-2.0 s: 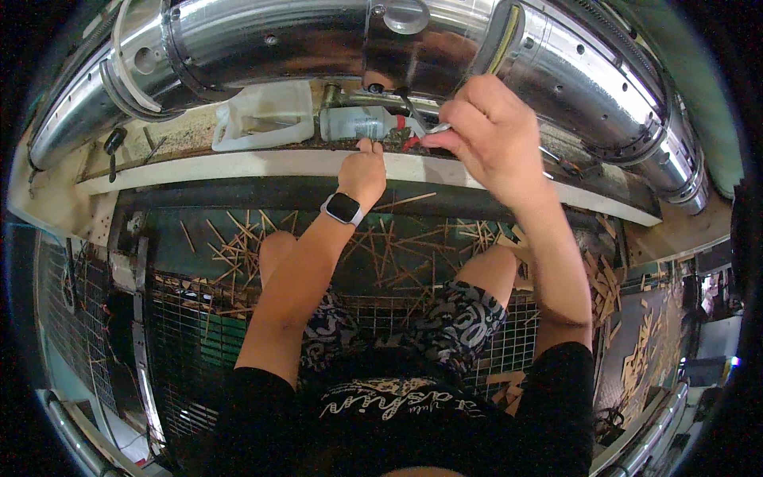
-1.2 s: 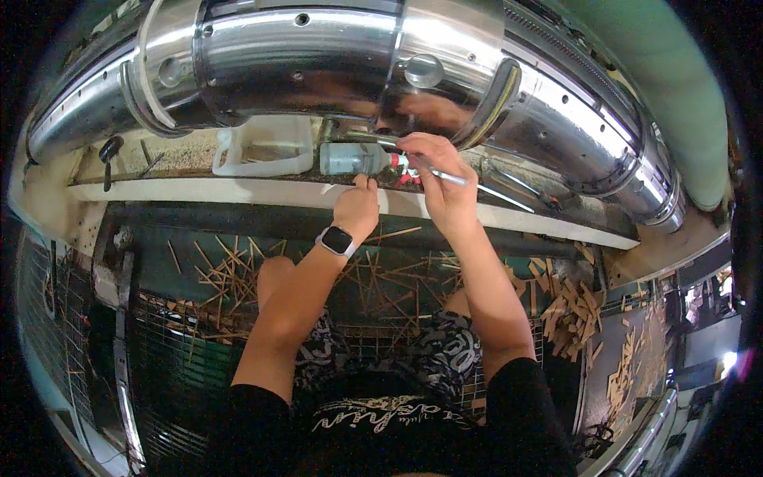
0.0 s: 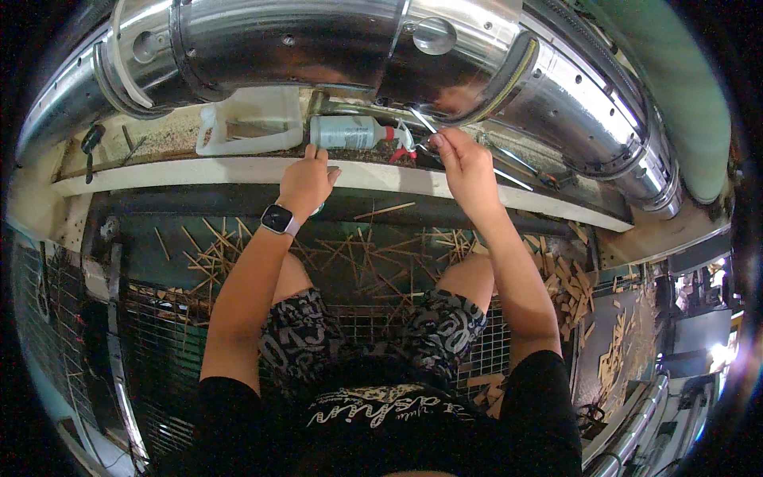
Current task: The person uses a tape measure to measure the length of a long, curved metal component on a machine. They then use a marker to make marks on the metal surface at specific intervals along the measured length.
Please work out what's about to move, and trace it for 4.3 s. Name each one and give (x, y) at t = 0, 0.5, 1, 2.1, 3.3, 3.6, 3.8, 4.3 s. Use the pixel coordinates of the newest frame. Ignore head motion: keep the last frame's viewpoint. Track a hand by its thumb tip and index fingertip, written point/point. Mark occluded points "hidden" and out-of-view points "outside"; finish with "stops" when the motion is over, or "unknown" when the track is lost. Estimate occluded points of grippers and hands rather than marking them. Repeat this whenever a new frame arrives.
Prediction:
short silver hex key: (426, 123) (419, 129) (395, 156) (478, 146) (405, 152) (408, 142) (411, 165) (399, 148)
left hand: (336, 172)/(320, 160) (344, 166)/(325, 160) (348, 178)/(338, 171) (350, 163)/(330, 158) (344, 171)/(329, 157) stops
right hand: (438, 141)/(439, 139) (423, 146)/(412, 159) (412, 137)/(369, 150) (446, 158)/(441, 144) (391, 126)/(384, 116) (388, 120)/(398, 111) (384, 135)/(380, 120) (388, 127)/(392, 116)

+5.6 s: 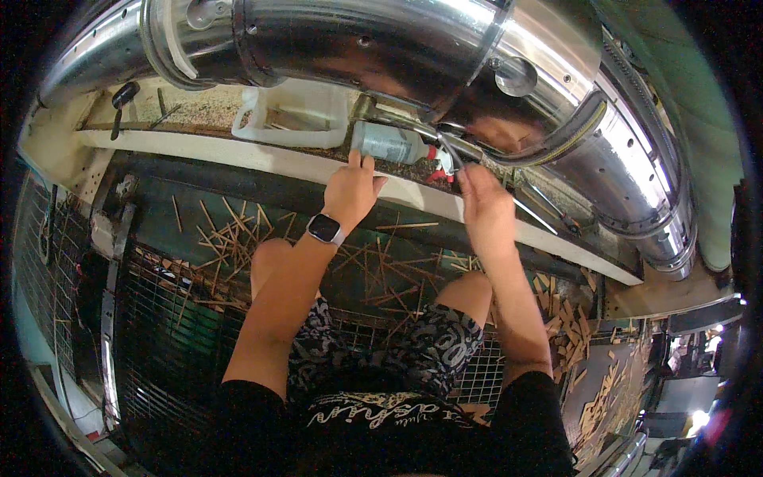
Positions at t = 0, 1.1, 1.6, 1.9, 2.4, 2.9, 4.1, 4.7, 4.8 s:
short silver hex key: (453, 156) (465, 152) (443, 155) (438, 154) (421, 172) (399, 184) (467, 159) (464, 175) (469, 175)
left hand: (380, 180)/(365, 167) (379, 178)/(365, 167) (375, 178)/(364, 168) (374, 180)/(366, 173) (389, 196)/(382, 187) (374, 177)/(365, 170) (377, 177)/(362, 166) (387, 182)/(368, 176) (385, 185)/(371, 179)
right hand: (460, 175)/(465, 174) (470, 171)/(465, 188) (435, 175)/(419, 190) (432, 171)/(405, 176) (402, 154)/(377, 153) (371, 184)/(360, 201) (474, 171)/(468, 197) (452, 181)/(452, 211) (456, 184)/(458, 215)

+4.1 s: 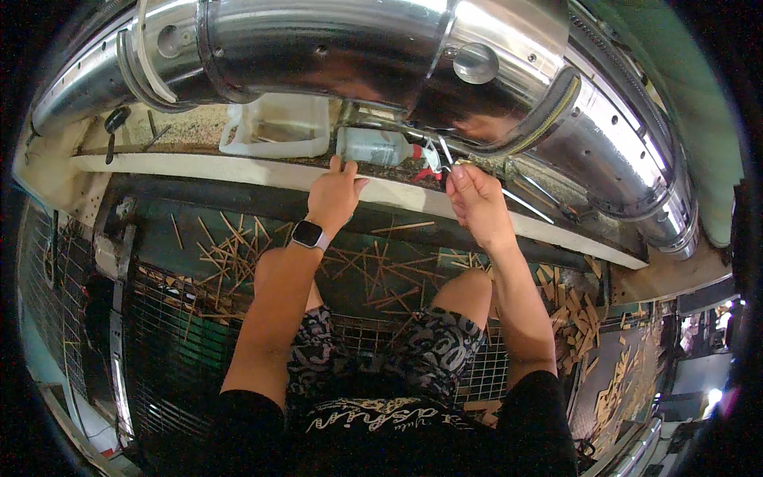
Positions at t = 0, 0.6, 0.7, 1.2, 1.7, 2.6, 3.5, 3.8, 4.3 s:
short silver hex key: (447, 154) (446, 171) (451, 170) (424, 159) (498, 235) hidden (504, 191) (503, 191) (671, 218)
long silver hex key: (527, 205) (527, 205) (527, 205) (527, 205) (527, 205) (527, 205) (518, 203) (516, 203) (675, 208)
teal tape measure: hidden hidden hidden hidden (384, 267) (414, 213) (398, 107) (388, 105) (384, 101)
left hand: (365, 181)/(349, 171) (375, 185)/(355, 180) (373, 188)/(359, 183) (364, 181)/(346, 172) (409, 233)/(412, 200) (430, 162)/(426, 150) (471, 60)/(460, 49) (465, 62)/(451, 49) (447, 56)/(430, 44)
right hand: (456, 166)/(452, 193) (433, 178)/(437, 208) (438, 181)/(444, 211) (418, 182)/(420, 195) (474, 251)/(470, 243) (661, 226)/(653, 223) (524, 199)/(523, 189) (512, 202)/(512, 195) (665, 235)/(663, 234)

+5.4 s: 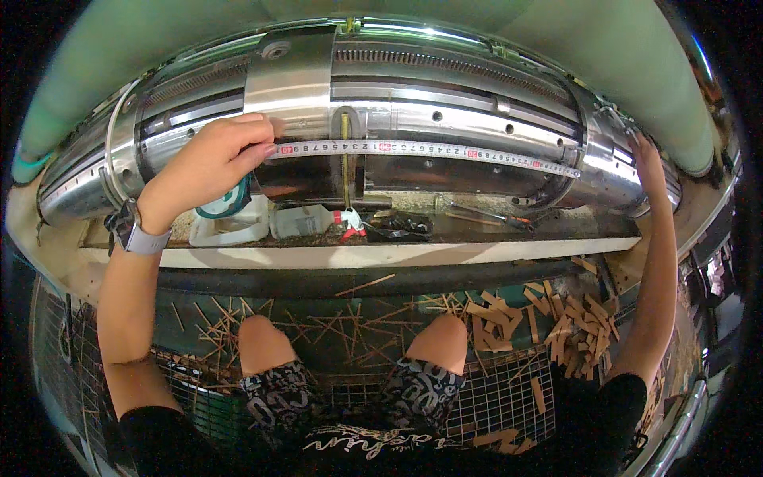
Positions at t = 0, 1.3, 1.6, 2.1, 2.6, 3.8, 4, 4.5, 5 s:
short silver hex key: hidden hidden hidden hidden hidden (649, 119) (588, 151) (436, 227) (419, 224)
long silver hex key: (618, 117) (621, 106) (624, 106) (624, 105) (626, 106) (625, 145) (584, 232) (488, 232) (427, 233)
left hand: (270, 151)/(260, 145) (262, 144)/(246, 151) stops
right hand: (633, 140)/(634, 133) (607, 118)/(605, 135) (608, 117)/(605, 135) (607, 119)/(604, 137) (607, 120)/(604, 135) (624, 130)/(614, 143) (583, 215)/(577, 208) (457, 240)/(458, 237) (441, 233)/(441, 229)

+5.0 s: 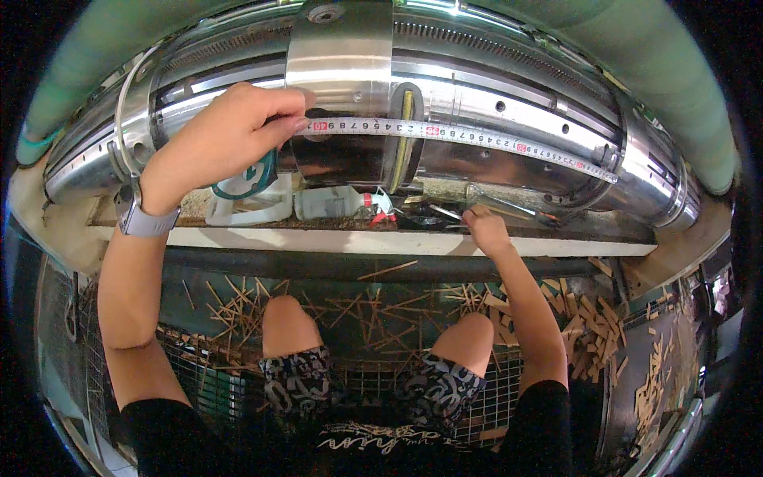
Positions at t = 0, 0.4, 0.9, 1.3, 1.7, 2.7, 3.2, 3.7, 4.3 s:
short silver hex key: (448, 212) (457, 206) (467, 214) (459, 209) (460, 211) (538, 252) (633, 217) (620, 216) (618, 232)
teal tape measure: (246, 176) (266, 205) (333, 246) (363, 262) (385, 275) (389, 272) (403, 273) (399, 272) (399, 266)
left hand: (300, 123)/(284, 124) (322, 182)/(296, 170) (406, 269)/(400, 251) (412, 257)/(409, 230) (408, 247)/(404, 226) (403, 236)/(385, 233) (413, 236)/(395, 233) (411, 237)/(393, 228) (414, 234)/(394, 223)
right hand: (470, 224)/(470, 219) (474, 217)/(473, 210) (472, 219)/(476, 211) (469, 213)/(478, 211) (467, 212)/(476, 211) (546, 261)/(543, 257) (636, 220)/(622, 217) (623, 219)/(613, 218) (621, 222)/(616, 214)

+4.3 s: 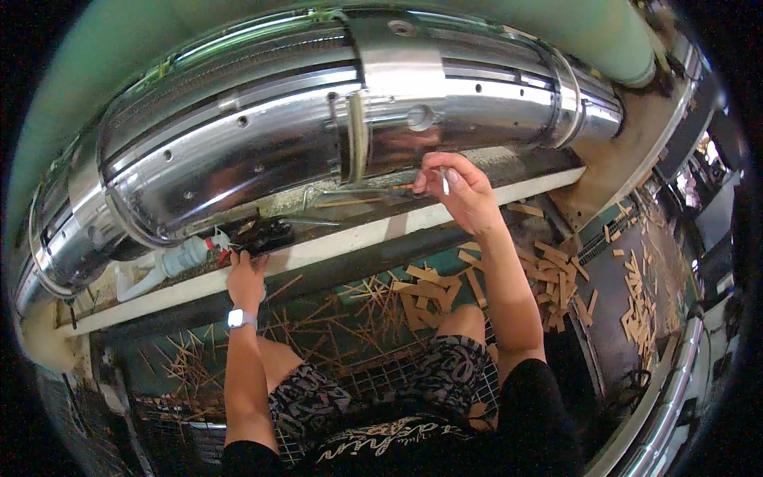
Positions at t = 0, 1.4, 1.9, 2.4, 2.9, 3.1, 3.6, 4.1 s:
short silver hex key: (445, 181) (427, 178) (430, 148) (434, 153) (439, 159) (432, 172) (442, 172) (421, 182)
right hand: (444, 167)/(431, 160) (428, 176)/(420, 169) (432, 146)/(439, 166) (446, 143)/(439, 138) (441, 159)/(432, 158) (443, 168)/(448, 150) (454, 176)/(462, 196) (432, 207)/(440, 192)

